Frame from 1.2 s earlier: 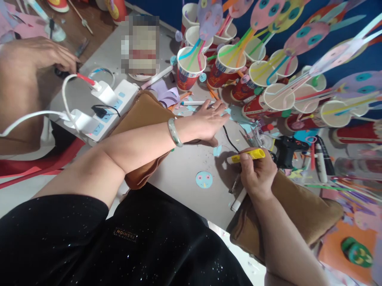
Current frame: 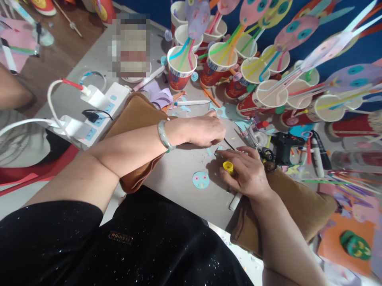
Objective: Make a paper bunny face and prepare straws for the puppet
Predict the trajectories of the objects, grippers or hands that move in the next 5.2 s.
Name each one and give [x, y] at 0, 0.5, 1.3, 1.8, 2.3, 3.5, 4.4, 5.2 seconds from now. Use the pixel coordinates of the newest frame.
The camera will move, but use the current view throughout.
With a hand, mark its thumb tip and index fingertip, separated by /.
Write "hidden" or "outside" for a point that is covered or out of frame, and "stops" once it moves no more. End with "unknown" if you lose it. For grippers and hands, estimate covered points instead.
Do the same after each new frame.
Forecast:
yellow glue tube: [228, 167] [239, 164] [245, 160] [230, 157] [242, 161] [247, 148] [244, 146] [263, 148]
left hand: [207, 139]/[207, 147] [214, 142]/[218, 148] [211, 146]/[210, 152] [213, 142]/[208, 149] [213, 143]/[207, 150] [210, 139]/[210, 144] [209, 146]/[209, 148] [227, 152]/[232, 147]
right hand: [220, 166]/[218, 161] [227, 163]/[225, 160] [235, 158]/[236, 158] [221, 158]/[221, 155] [233, 157]/[232, 159] [238, 149]/[239, 138] [229, 152]/[235, 137] [239, 157]/[252, 137]

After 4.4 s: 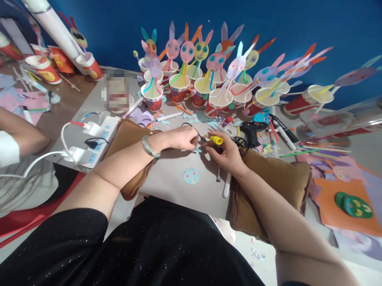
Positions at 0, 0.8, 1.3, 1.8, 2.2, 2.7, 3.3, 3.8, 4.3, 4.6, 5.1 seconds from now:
yellow glue tube: [215, 139] [224, 135] [228, 133] [231, 137] [231, 137] [229, 137] [229, 136] [222, 140] [201, 149] [200, 148] [204, 146]
left hand: [190, 146]/[191, 148] [203, 146]/[205, 142] [207, 146]/[207, 146] [208, 142]/[208, 141] [209, 144]/[209, 144] [210, 144]/[209, 145] [207, 138]/[205, 138] [188, 144]/[189, 145] [190, 144]/[189, 146] stops
right hand: [205, 147]/[206, 134] [209, 147]/[215, 130] [211, 143]/[222, 127] [213, 144]/[225, 130] [212, 145]/[224, 131] [213, 144]/[222, 131] [213, 144]/[222, 130] [213, 141]/[213, 136] [197, 152]/[195, 149] [195, 152]/[194, 150] [200, 148]/[199, 146]

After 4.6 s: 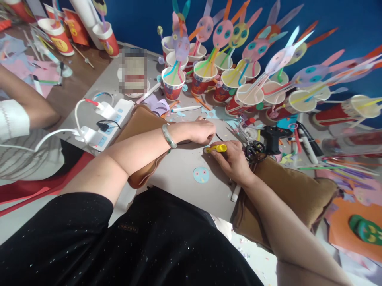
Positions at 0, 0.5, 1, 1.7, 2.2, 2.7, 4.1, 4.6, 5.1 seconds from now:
yellow glue tube: [217, 148] [223, 146] [234, 145] [261, 137] [273, 143] stops
light blue paper bunny face: [201, 175] [201, 175] [201, 175] [201, 175] [201, 175] [201, 175] [227, 148] [226, 151] [224, 150]
light blue paper bunny ear: hidden hidden hidden hidden [205, 151] [209, 154] hidden [232, 138] [229, 139]
left hand: [204, 142]/[203, 144] [206, 141]/[204, 144] [205, 141]/[204, 144] [201, 141]/[201, 143] [203, 146]/[203, 147] [207, 150]/[206, 147] [228, 144]/[229, 140] [226, 149]/[225, 135] [223, 149]/[224, 135]
right hand: [210, 151]/[208, 149] [216, 148]/[215, 145] [224, 143]/[222, 146] [255, 137]/[260, 131] [209, 148]/[210, 151] [209, 151]/[213, 156] [246, 132]/[248, 138] [236, 136]/[239, 140] [231, 138]/[235, 142]

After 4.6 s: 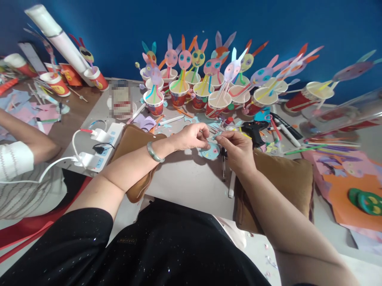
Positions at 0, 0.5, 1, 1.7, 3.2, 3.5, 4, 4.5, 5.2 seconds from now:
light blue paper bunny face: [211, 151] [209, 151] [209, 152] [209, 152] [207, 149] [206, 143] [205, 143] [204, 141] [204, 134]
light blue paper bunny ear: [212, 138] [210, 140] [211, 139] [212, 138] [211, 138] [210, 129] [209, 130] [208, 129] [202, 120]
left hand: [210, 149]/[206, 137] [208, 149]/[206, 137] [208, 149]/[207, 138] [209, 150]/[208, 139] [208, 143]/[206, 143] [211, 137]/[206, 136] [217, 132]/[205, 135] [217, 138]/[201, 136] [210, 130]/[201, 132]
right hand: [214, 136]/[219, 139] [210, 139]/[216, 141] [210, 140]/[217, 142] [209, 139]/[216, 142] [208, 140]/[216, 138] [211, 138]/[215, 138] [208, 138]/[215, 144] [209, 137]/[215, 145] [201, 147]/[201, 148]

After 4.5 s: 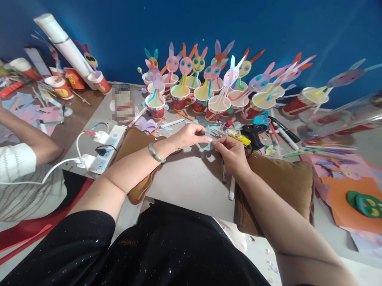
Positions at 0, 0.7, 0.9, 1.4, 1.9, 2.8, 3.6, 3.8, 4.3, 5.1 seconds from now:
light blue paper bunny ear: [208, 132] [203, 124] [203, 124] [205, 126] [206, 127] [206, 130] [208, 138] [208, 138] hidden hidden
left hand: [218, 140]/[202, 139] [211, 133]/[202, 135] [210, 133]/[201, 135] [211, 136]/[201, 137] [211, 138]/[201, 137] [209, 139]/[200, 138] [210, 147]/[200, 145] stops
right hand: [210, 140]/[216, 147] [202, 149]/[202, 151] [203, 150]/[204, 153] [203, 150]/[205, 150] [204, 153]/[204, 153] [208, 146]/[213, 147] [210, 144]/[215, 136] stops

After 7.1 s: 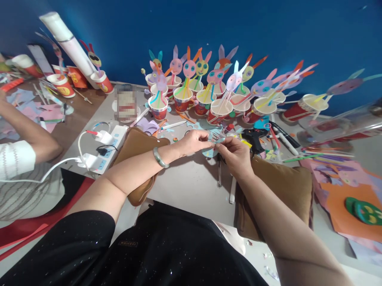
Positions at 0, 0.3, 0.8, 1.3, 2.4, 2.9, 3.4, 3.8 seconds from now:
light blue paper bunny face: [209, 151] [221, 146] [217, 149] [219, 146] [215, 151] stops
left hand: [222, 145]/[209, 147] [218, 146]/[213, 113] [219, 149]/[217, 142] [215, 146]/[211, 142] [215, 147]/[211, 148] [213, 147]/[209, 150] [211, 150]/[208, 150] [212, 146]/[207, 148]
right hand: [215, 143]/[218, 145] [221, 149]/[223, 148] [218, 156]/[219, 155] [218, 149]/[223, 139] [217, 145]/[221, 149] [216, 146]/[220, 150] [218, 141]/[220, 146] [227, 136]/[222, 145]

